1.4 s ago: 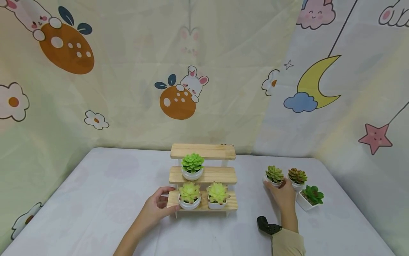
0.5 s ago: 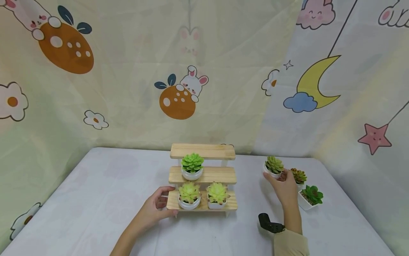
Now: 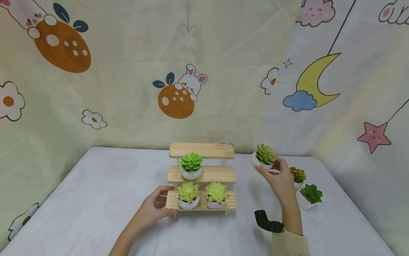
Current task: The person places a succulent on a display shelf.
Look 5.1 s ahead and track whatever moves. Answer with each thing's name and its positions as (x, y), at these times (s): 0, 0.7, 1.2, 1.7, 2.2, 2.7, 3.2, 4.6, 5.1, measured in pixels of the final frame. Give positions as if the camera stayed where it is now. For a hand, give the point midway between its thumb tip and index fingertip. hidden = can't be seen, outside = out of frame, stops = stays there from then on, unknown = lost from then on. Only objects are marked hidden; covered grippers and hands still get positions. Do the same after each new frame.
olive-green succulent in round white pot: (264, 158) (237, 159) (223, 163) (218, 166) stops
right hand: (266, 162) (239, 163) (225, 167) (221, 169) (219, 169) (219, 169) (222, 169) (313, 181) (322, 197)

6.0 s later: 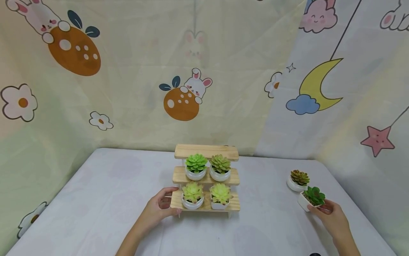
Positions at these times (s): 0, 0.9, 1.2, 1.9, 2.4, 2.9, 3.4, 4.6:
dark green succulent in square white pot: (312, 199) (297, 183) (282, 172) (243, 147) (217, 135) (200, 138) (196, 142) (197, 141)
right hand: (322, 204) (306, 189) (290, 177) (250, 150) (225, 136) (208, 138) (203, 141) (204, 139)

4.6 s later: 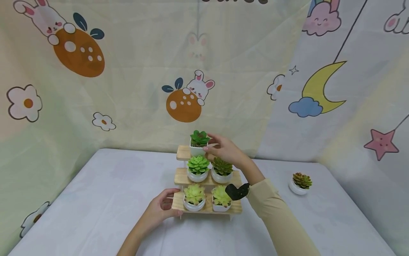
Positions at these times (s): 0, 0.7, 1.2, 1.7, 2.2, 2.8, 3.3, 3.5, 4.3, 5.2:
right hand: (206, 140) (243, 146) (272, 157) (294, 164) (312, 172) (311, 181) (308, 185) (307, 186) (307, 187) (303, 184)

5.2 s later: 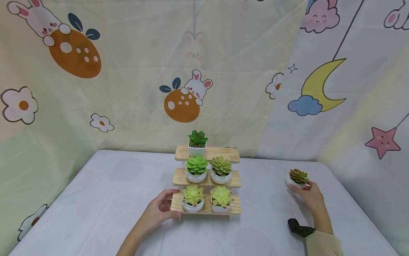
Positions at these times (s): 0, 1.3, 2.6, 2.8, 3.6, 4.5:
reddish-brown succulent in round white pot: (297, 180) (297, 176) (251, 149) (245, 149) (234, 147) hidden
right hand: (303, 183) (300, 180) (251, 152) (245, 152) (241, 151) unknown

